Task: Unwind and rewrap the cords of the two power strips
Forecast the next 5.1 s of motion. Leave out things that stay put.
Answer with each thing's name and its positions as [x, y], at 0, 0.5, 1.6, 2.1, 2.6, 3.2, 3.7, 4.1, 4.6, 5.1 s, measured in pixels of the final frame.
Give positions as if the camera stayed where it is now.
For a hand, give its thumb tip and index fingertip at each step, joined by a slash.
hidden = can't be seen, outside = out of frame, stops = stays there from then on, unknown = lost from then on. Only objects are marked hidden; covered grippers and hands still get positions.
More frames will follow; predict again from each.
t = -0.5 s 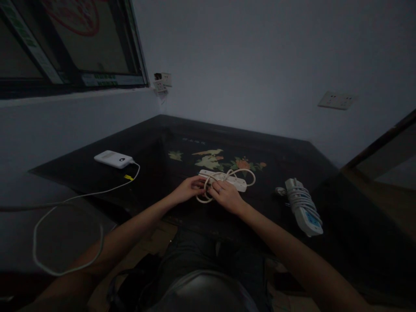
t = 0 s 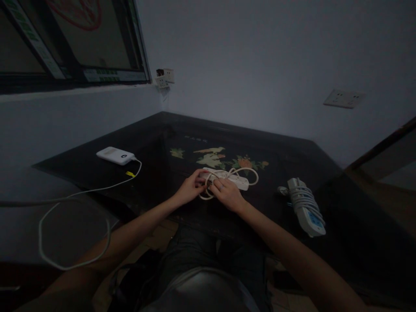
cream power strip with cord: [226, 179] [226, 176] [225, 179] [225, 179] [225, 179] [224, 181] [208, 177] [189, 154] stops
left hand: [208, 187]/[210, 175] [208, 188]/[211, 175] [205, 187]/[211, 174] [205, 187]/[211, 176] [204, 187]/[211, 177] [204, 184]/[204, 169] [196, 171]/[185, 153] [199, 166]/[197, 155] [189, 161]/[195, 154] [189, 160]/[193, 152]
right hand: [211, 188]/[211, 188] [214, 185]/[210, 181] [212, 189]/[211, 188] [210, 188]/[210, 188] [209, 186]/[206, 184] [246, 185]/[247, 169] [215, 194]/[218, 178] [188, 177]/[190, 165] [225, 206]/[219, 200] [327, 238]/[332, 228]

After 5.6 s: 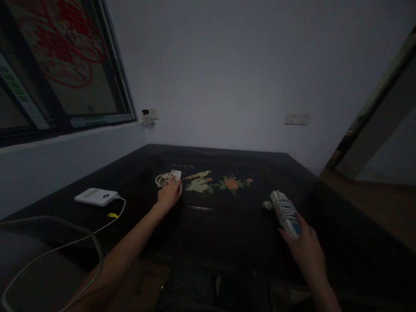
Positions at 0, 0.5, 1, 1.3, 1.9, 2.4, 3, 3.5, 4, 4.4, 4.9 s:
white and blue power strip with cord: [285, 214] [289, 211] [232, 183] [220, 181] [227, 193] [215, 178] [223, 183] [223, 186] [227, 194] [229, 200] [213, 177]
left hand: [178, 193]/[182, 182] [194, 194]/[198, 185] [236, 202]/[237, 192] [221, 199]/[221, 188] [217, 208]/[220, 196] [211, 192]/[217, 189] [217, 199]/[217, 194] [219, 199]/[218, 194] [218, 206]/[219, 197] [215, 210]/[218, 203] [209, 190]/[208, 184]
right hand: [283, 227]/[297, 215] [288, 224]/[298, 210] [230, 203]/[243, 185] [237, 194]/[242, 179] [251, 187]/[248, 193] [254, 190]/[254, 185] [250, 192]/[245, 186] [231, 201]/[229, 195] [245, 190]/[244, 191] [257, 186]/[255, 187] [254, 187]/[251, 189]

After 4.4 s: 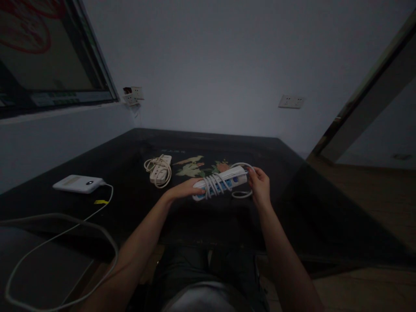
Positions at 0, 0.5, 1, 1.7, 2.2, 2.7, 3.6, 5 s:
white and blue power strip with cord: [220, 183] [205, 161] [221, 188] [213, 164] [223, 174] [221, 182] [216, 168] [193, 153]
left hand: [206, 192]/[210, 186] [200, 173]/[199, 169] [197, 194]/[206, 194] [204, 178]/[208, 177] [212, 187]/[216, 184] [211, 191]/[213, 188] [210, 181]/[211, 178] [192, 164]/[194, 165]
right hand: [248, 169]/[247, 170] [246, 170]/[242, 172] [257, 166]/[254, 168] [242, 176]/[241, 163] [228, 183]/[224, 174] [255, 168]/[250, 170] [221, 183]/[218, 183] [236, 174]/[234, 174]

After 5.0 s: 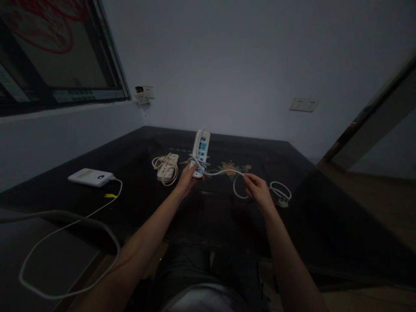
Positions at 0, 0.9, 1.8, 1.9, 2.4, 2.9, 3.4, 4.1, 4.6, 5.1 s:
white and blue power strip with cord: [200, 153] [225, 180] [226, 168] [224, 167] [224, 176] [222, 177] [230, 190] [196, 155] [210, 169] [214, 175]
left hand: [200, 164]/[201, 165] [202, 185]/[212, 191] [216, 181]/[221, 177] [216, 181]/[220, 176] [217, 185]/[216, 180] [214, 188]/[215, 178] [214, 196]/[217, 193] [207, 174]/[206, 158] [213, 174]/[215, 171] [216, 179]/[216, 175]
right hand: [243, 177]/[241, 176] [264, 171]/[261, 175] [224, 189]/[225, 187] [225, 188]/[227, 188] [244, 175]/[247, 179] [252, 174]/[254, 177] [253, 175]/[254, 178] [231, 186]/[232, 193] [236, 182]/[235, 180] [223, 195]/[221, 192]

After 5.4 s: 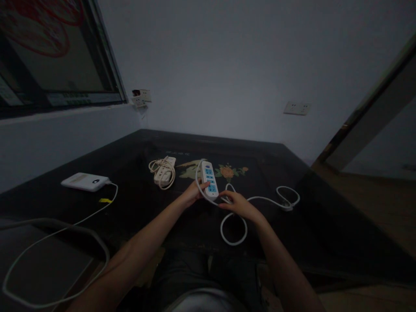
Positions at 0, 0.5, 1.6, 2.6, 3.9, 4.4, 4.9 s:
white and blue power strip with cord: [209, 180] [210, 185] [221, 192] stops
left hand: [212, 183]/[211, 181] [212, 187]/[209, 175] [222, 199]/[224, 188] [201, 178]/[200, 174] [212, 204]/[210, 200] [220, 189]/[219, 184] [225, 195]/[219, 179]
right hand: [219, 205]/[218, 198] [219, 205]/[219, 201] [229, 186]/[228, 187] [293, 213]/[291, 207] [308, 224]/[297, 204] [337, 180]/[332, 170] [295, 184]/[295, 168]

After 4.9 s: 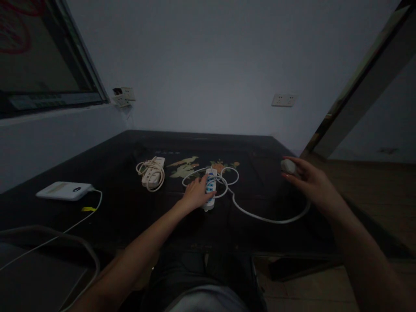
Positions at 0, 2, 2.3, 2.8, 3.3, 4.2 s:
white and blue power strip with cord: [210, 189] [201, 194] [200, 192] [195, 187] [204, 195] [209, 185]
left hand: [215, 192]/[209, 176] [195, 201]/[205, 178] [195, 199]/[204, 179] [194, 183]/[203, 176] [204, 195]/[212, 183] [206, 178]/[220, 179]
right hand: [280, 175]/[280, 159] [240, 178]/[239, 173] [242, 179]/[242, 176] [240, 200]/[234, 192] [225, 199]/[218, 195] [248, 182]/[244, 180]

